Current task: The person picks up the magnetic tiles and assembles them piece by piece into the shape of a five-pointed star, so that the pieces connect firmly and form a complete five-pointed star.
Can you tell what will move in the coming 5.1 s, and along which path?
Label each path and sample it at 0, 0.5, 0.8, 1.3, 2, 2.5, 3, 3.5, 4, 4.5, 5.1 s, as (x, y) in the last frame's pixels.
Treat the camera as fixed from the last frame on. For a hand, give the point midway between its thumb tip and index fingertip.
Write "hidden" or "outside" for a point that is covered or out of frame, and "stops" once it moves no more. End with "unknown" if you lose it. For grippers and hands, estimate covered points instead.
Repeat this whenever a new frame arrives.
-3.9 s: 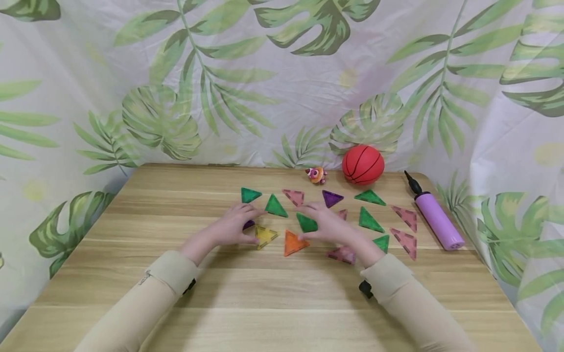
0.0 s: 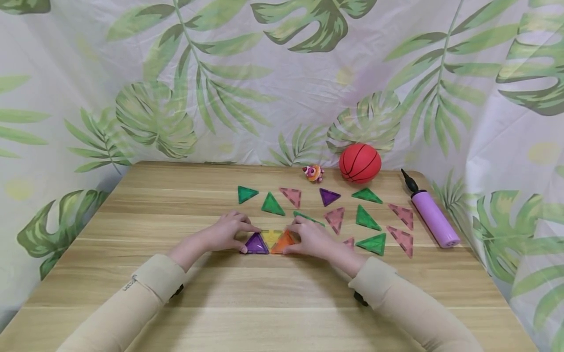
purple triangle tile: (329, 197) (329, 197) (329, 197) (329, 197) (329, 197) (329, 197) (329, 197) (328, 196) (320, 198) (310, 217) (291, 256)
pink triangle tile: (349, 242) (349, 242) (349, 242) (339, 251) (340, 252) stops
right hand: (274, 238) (302, 234) (319, 240) (330, 241) (334, 245) (346, 219) (326, 202) (316, 198) (309, 201) (300, 219) (281, 258)

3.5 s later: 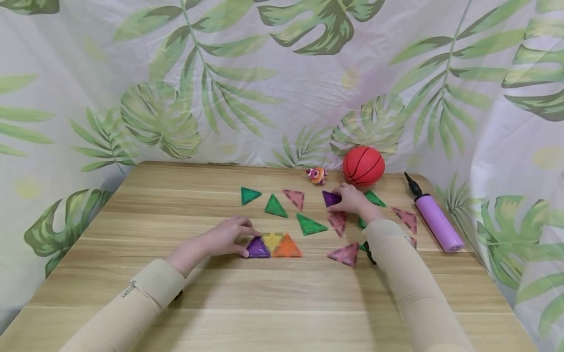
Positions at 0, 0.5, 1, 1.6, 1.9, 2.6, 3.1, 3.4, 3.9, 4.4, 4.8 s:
purple triangle tile: (331, 198) (323, 201) (314, 219) (295, 258) (290, 261) stops
left hand: (246, 243) (246, 243) (246, 242) (247, 237) (247, 237) (245, 222) (235, 197) (236, 195) (240, 193) (238, 196) (230, 196)
right hand: (319, 200) (313, 203) (303, 221) (284, 260) (280, 264) (280, 249) (276, 243) stops

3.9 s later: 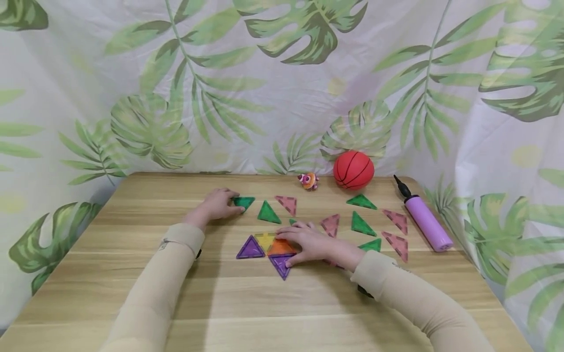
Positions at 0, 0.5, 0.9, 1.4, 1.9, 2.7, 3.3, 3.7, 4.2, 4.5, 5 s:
teal triangle tile: (242, 202) (239, 203) (235, 211) (239, 228) (250, 265) (252, 267) (248, 268) stops
left hand: (232, 200) (231, 203) (223, 203) (225, 221) (236, 256) (243, 255) (247, 256) (250, 234) (257, 210) (257, 207) (260, 204)
right hand: (270, 249) (270, 249) (270, 249) (269, 250) (269, 249) (270, 249) (292, 229) (288, 213) (281, 204) (279, 205) (274, 205)

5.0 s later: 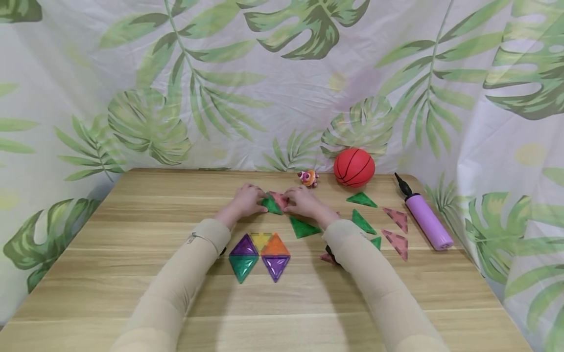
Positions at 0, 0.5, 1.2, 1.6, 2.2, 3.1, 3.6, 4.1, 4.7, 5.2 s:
pink triangle tile: (331, 225) (331, 225) (331, 226) (325, 218) (323, 219) (318, 220) (309, 220) stops
pink triangle tile: (326, 257) (326, 257) (326, 257) (326, 257) (326, 257) (326, 257) (326, 257) (326, 257) (338, 258) (331, 261)
left hand: (259, 202) (271, 208) (287, 235) stops
right hand: (273, 203) (306, 200) (317, 223) (310, 217) (315, 216) (310, 219) (301, 219) (337, 211) (345, 225) (349, 231)

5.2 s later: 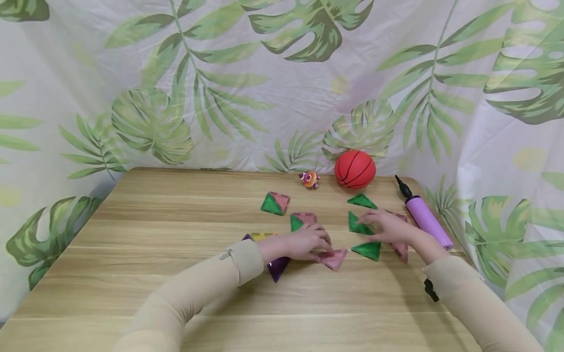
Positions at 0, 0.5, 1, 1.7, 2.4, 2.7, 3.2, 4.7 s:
pink triangle tile: (334, 259) (318, 261) (316, 260) (310, 262) stops
green triangle tile: (369, 250) (365, 249) (360, 249) (345, 256) (329, 259) (321, 258) stops
green triangle tile: (357, 224) (357, 224) (357, 224) (357, 224) (357, 224) (357, 224) (356, 223) (343, 223)
left hand: (316, 256) (302, 254) (299, 258) (295, 259) (293, 256) (294, 256) (293, 258) (326, 232)
right hand: (350, 232) (352, 250) (351, 249) (335, 253) (319, 250) (311, 252) (344, 224) (348, 205)

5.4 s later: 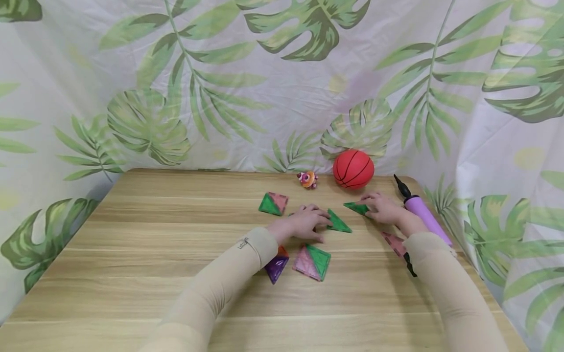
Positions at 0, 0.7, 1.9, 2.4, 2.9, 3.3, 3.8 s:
green triangle tile: (358, 207) (353, 215) (342, 214) stops
pink triangle tile: (395, 243) (395, 243) (395, 243) (392, 245) (378, 245) (364, 245) (360, 246)
left hand: (319, 232) (317, 232) (316, 230) (307, 228) (299, 227) stops
right hand: (349, 208) (345, 216) (377, 229) (376, 241) (362, 241) (350, 244) (352, 246)

